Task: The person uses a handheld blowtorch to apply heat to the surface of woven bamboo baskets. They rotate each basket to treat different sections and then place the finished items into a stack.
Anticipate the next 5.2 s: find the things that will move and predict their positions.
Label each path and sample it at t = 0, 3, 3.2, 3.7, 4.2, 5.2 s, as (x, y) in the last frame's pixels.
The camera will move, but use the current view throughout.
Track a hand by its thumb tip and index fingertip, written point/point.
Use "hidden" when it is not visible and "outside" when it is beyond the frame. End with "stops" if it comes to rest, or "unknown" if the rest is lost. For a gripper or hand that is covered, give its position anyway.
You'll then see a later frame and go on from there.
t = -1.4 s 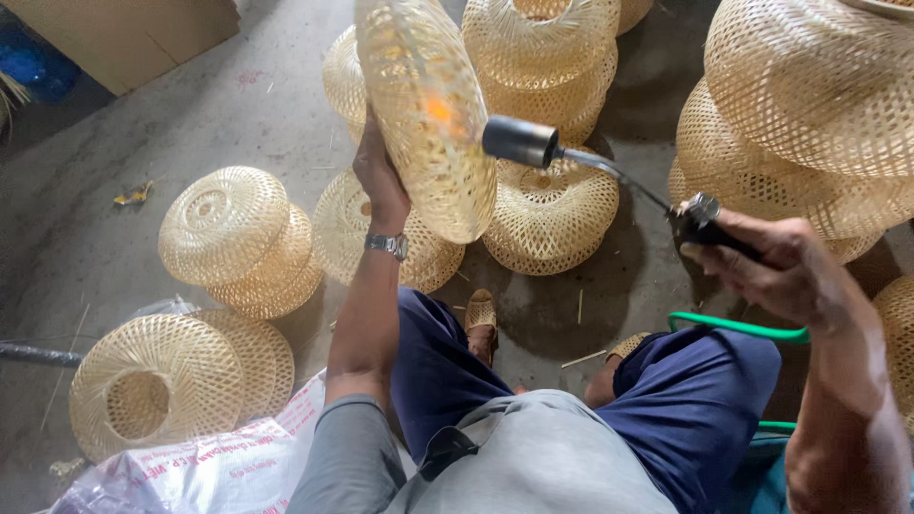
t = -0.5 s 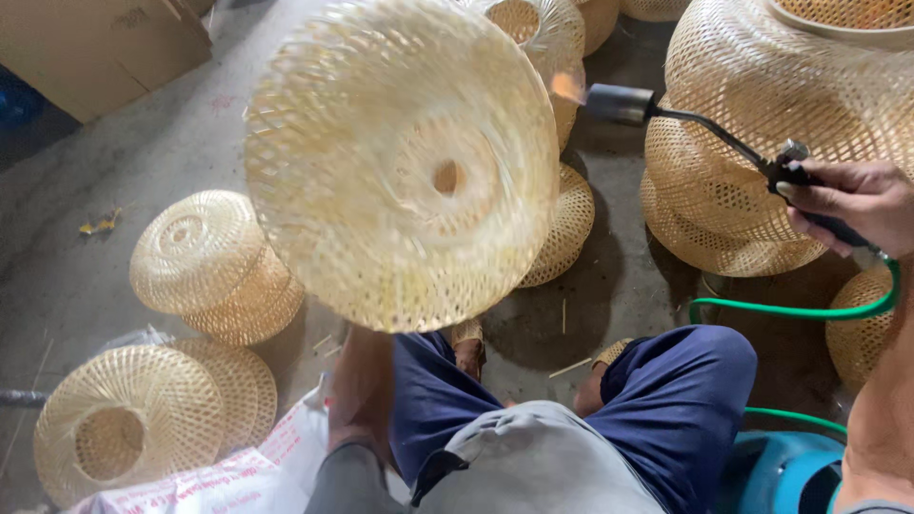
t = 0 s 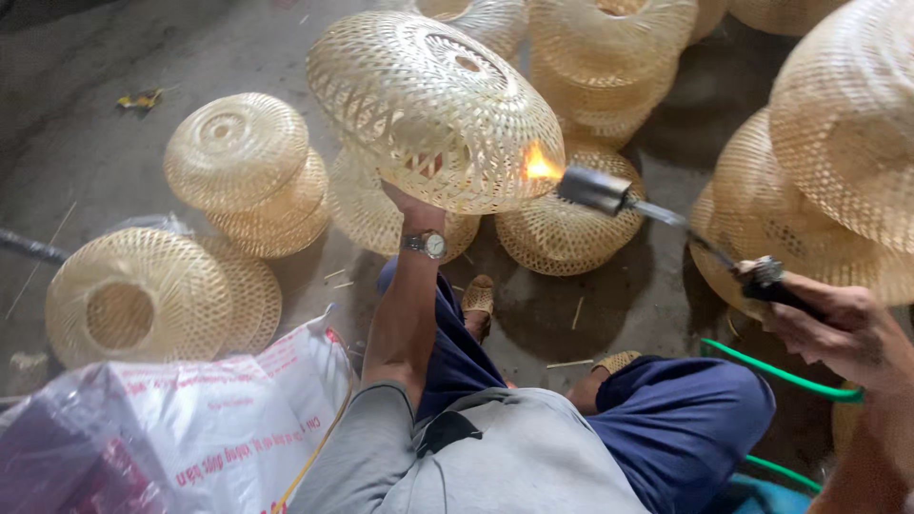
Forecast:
handheld gas blowtorch: (688, 231) hidden hidden (766, 240) (703, 173) (405, 175)
round woven bamboo basket: (434, 111) (97, 262) stops
round woven bamboo basket: (397, 203) (397, 203) (397, 203) (397, 203) (397, 203) (384, 170)
green gas hose: (778, 374) hidden (629, 320) (676, 363) (642, 339) (499, 245)
left hand: (384, 156)/(407, 139) (245, 457)/(122, 446) (272, 462)/(170, 459) (319, 390)/(257, 365) (371, 197)/(348, 185) (373, 217)/(360, 241)

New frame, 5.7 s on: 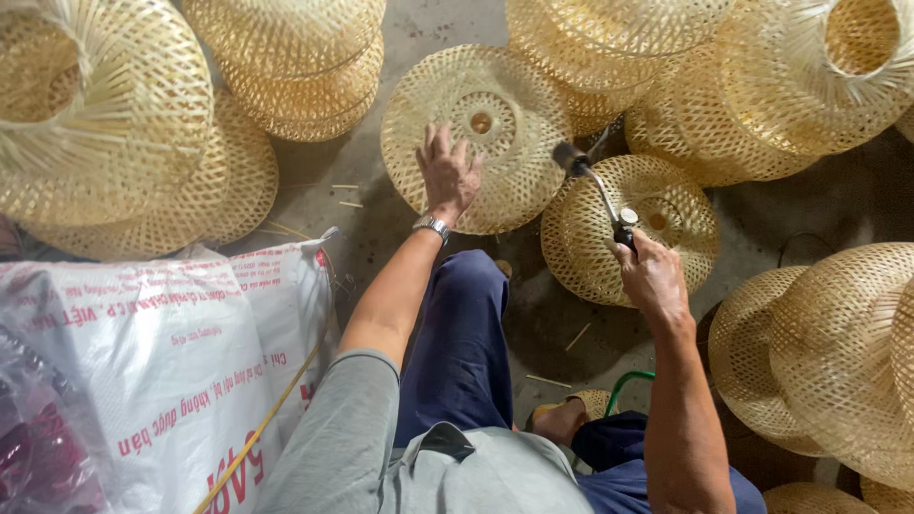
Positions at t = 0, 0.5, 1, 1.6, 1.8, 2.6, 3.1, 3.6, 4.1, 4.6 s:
handheld gas blowtorch: (603, 196) (626, 241) (721, 292) (752, 411) (777, 431) (727, 428) (706, 419) (729, 423) (726, 415) (735, 413)
round woven bamboo basket: (476, 138) (466, 138) (521, 63) (623, 148) (625, 141) (592, 137) (585, 147) (573, 126) (579, 117) (604, 124)
green gas hose: (628, 378) (643, 403) (688, 485) outside outside outside outside outside outside outside
left hand: (482, 159)/(463, 141) (514, 172)/(473, 114) (550, 133)/(507, 115) (605, 160)/(601, 173) (600, 171)/(599, 165) (590, 187)/(546, 178) (575, 184)/(563, 193) (562, 189)/(543, 174) (568, 204)/(548, 178) (601, 238)/(607, 231)
right hand: (614, 245)/(623, 243) (643, 295)/(635, 291) (708, 380)/(694, 379) (730, 502)/(726, 475) outside/(728, 500) outside/(711, 485) (699, 505)/(700, 476) (706, 511)/(703, 483) (702, 500)/(708, 470) (715, 507)/(713, 479)

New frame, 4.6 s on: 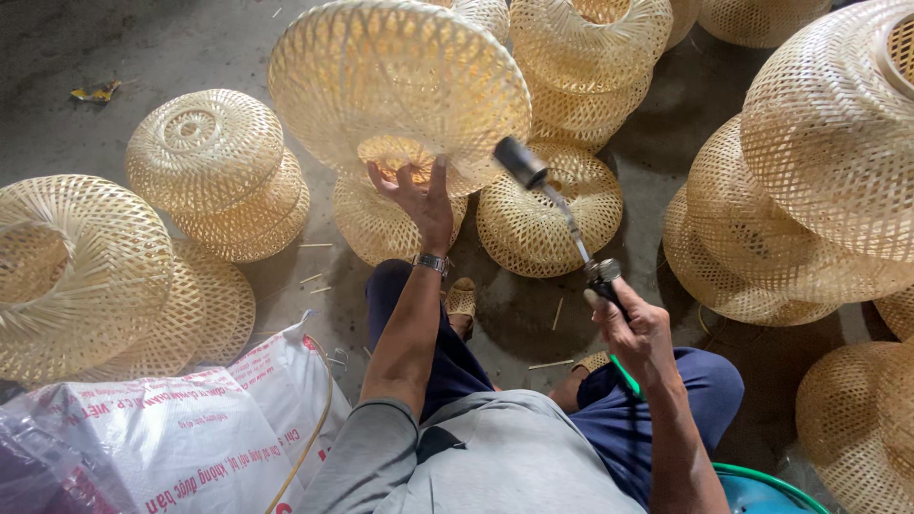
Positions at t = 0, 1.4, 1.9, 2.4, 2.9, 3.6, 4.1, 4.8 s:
handheld gas blowtorch: (571, 226) (618, 174) (725, 189) (697, 199) (594, 179) (590, 194) (562, 169) (626, 147)
round woven bamboo basket: (400, 97) (482, 135) (508, 174) (555, 182) (547, 182) (549, 183) (551, 178) (549, 174)
green gas hose: (626, 374) (655, 356) (687, 366) (670, 342) (637, 291) (644, 298) (615, 278) (648, 277)
left hand: (440, 167)/(432, 157) (490, 210)/(477, 183) (508, 216)/(502, 191) (559, 209)/(554, 178) (508, 231)/(475, 206) (502, 246)/(475, 221) (500, 256)/(476, 233) (508, 237)/(498, 214)
right hand: (597, 302)/(593, 286) (639, 259)/(643, 237) (720, 265)/(712, 266) (698, 258)/(695, 257) (608, 212)/(616, 210) (616, 222)/(626, 223) (584, 203)/(594, 205) (631, 195)/(638, 196)

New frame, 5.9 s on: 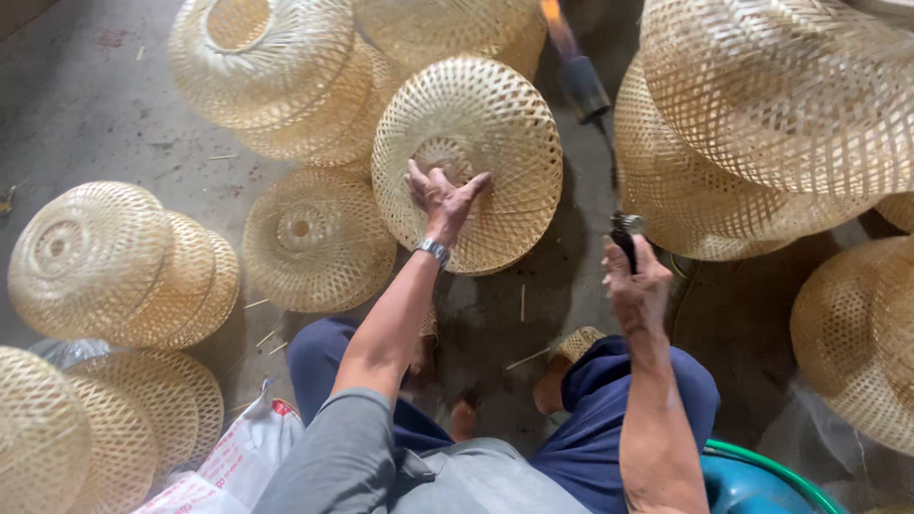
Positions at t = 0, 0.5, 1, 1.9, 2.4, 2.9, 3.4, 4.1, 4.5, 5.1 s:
handheld gas blowtorch: (611, 164) (576, 258) (539, 328) (576, 296) (602, 282) (607, 269) (674, 228) (672, 225) (654, 228) (605, 250)
round woven bamboo basket: (467, 161) (366, 132) (286, 179) (241, 211) (231, 234) (265, 263) (414, 338) (381, 272) (359, 236) (333, 204)
green gas hose: hidden (644, 405) (604, 424) (648, 467) (667, 462) (685, 449) (750, 428) (760, 426) (756, 418) (733, 424)
left hand: (487, 177)/(446, 176) (338, 170)/(301, 169) (224, 222)/(254, 181) (193, 262)/(250, 210) (165, 296)/(227, 240) (156, 301)/(232, 250) (310, 347)/(363, 304) (381, 303)/(336, 276) (376, 264)/(319, 237) (349, 223)/(310, 229)
right hand: (611, 244)/(617, 235) (636, 342)/(628, 321) (614, 403)/(605, 375) (630, 369)/(624, 383) (664, 350)/(657, 367) (672, 321)/(665, 345) (750, 276)/(740, 303) (761, 277)/(760, 301) (743, 289)/(729, 292) (702, 308)/(688, 289)

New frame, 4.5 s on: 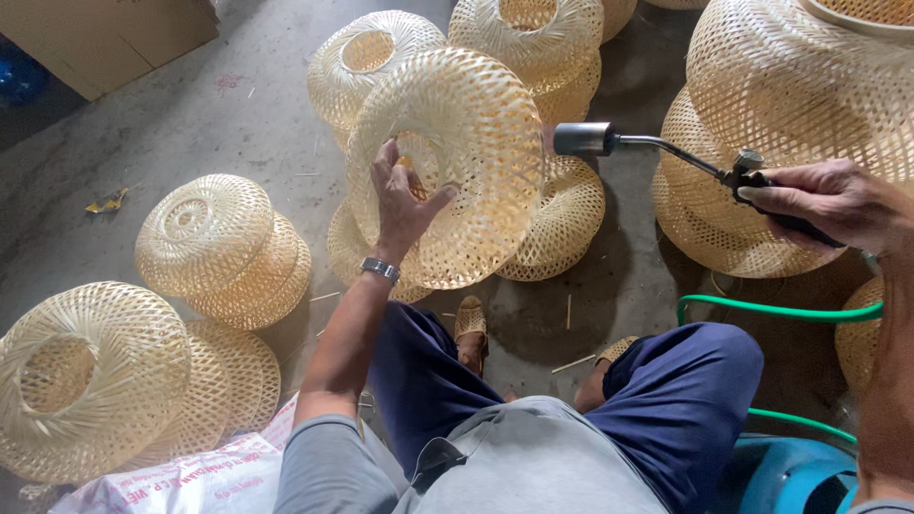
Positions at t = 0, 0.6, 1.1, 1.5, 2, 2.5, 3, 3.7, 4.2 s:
handheld gas blowtorch: (685, 156) (645, 174) (650, 154) (629, 151) (643, 187) (652, 163) (641, 192) (662, 189) (693, 134)
round woven bamboo basket: (444, 167) (424, 147) (425, 150) (431, 159) (417, 157) (411, 145) (403, 138) (379, 146) (417, 175)
green gas hose: (778, 310) (758, 311) (747, 307) (735, 303) (733, 331) (739, 334) (729, 331) (740, 332) (767, 311)
left hand: (455, 189)/(412, 168) (435, 162)/(401, 169) (418, 159)/(373, 168) (427, 175)/(386, 180) (387, 181)/(389, 166) (364, 177)/(389, 157) (344, 181)/(401, 167) (333, 183)/(380, 151) (336, 183)/(387, 155)
right hand: (760, 194)/(749, 207) (727, 209)/(715, 204) (717, 206)/(703, 199) (706, 203)/(690, 199) (710, 251)/(692, 234) (718, 240)/(701, 229) (710, 244)/(694, 238) (727, 234)/(717, 254) (769, 169)/(753, 188)

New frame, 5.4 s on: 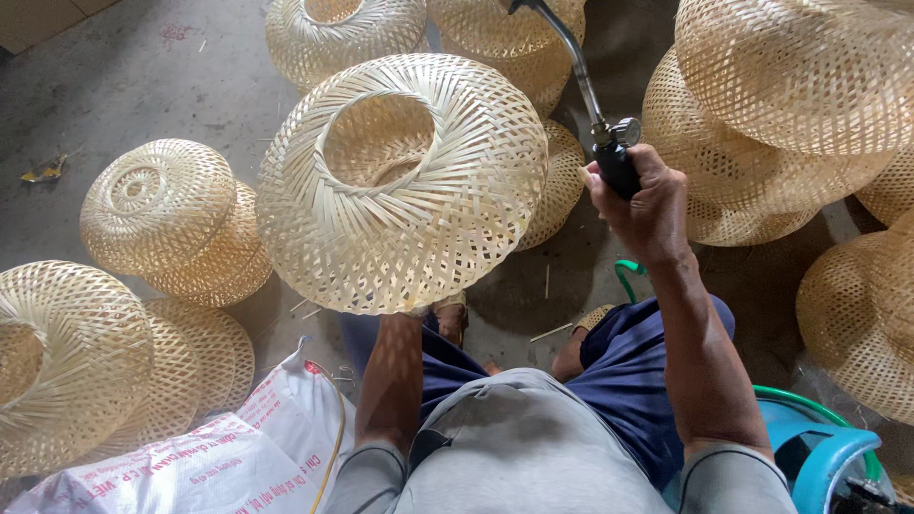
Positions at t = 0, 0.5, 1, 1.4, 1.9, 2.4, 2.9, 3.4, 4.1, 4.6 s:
handheld gas blowtorch: (586, 83) (583, 87) (603, 149) (560, 167) (546, 170) (528, 148) (543, 134) (572, 147) (578, 209) (551, 205)
round woven bamboo basket: (401, 183) (390, 178) (350, 125) (341, 140) (359, 140) (380, 150) (389, 168) (374, 168) (340, 148) (354, 146)
green gas hose: (626, 271) (621, 269) (679, 314) (667, 308) (668, 291) (636, 293) (657, 281) (671, 292) (651, 289) (663, 316)
left hand: (375, 225)/(408, 198) (366, 215)/(398, 190) (289, 139)/(325, 119) (295, 159)/(337, 137) (315, 165)/(354, 146) (336, 180)/(373, 159) (337, 187)/(373, 166) (323, 194)/(358, 170) (322, 198)/(353, 173) (321, 201)/(353, 176)
right hand: (590, 174)/(601, 167) (588, 173)/(600, 165) (647, 224)/(641, 217) (615, 226)/(606, 216) (616, 234)/(605, 222) (580, 218)/(583, 190) (600, 198)/(598, 171) (628, 205)/(619, 184) (640, 265)/(630, 249) (621, 263)/(607, 249)

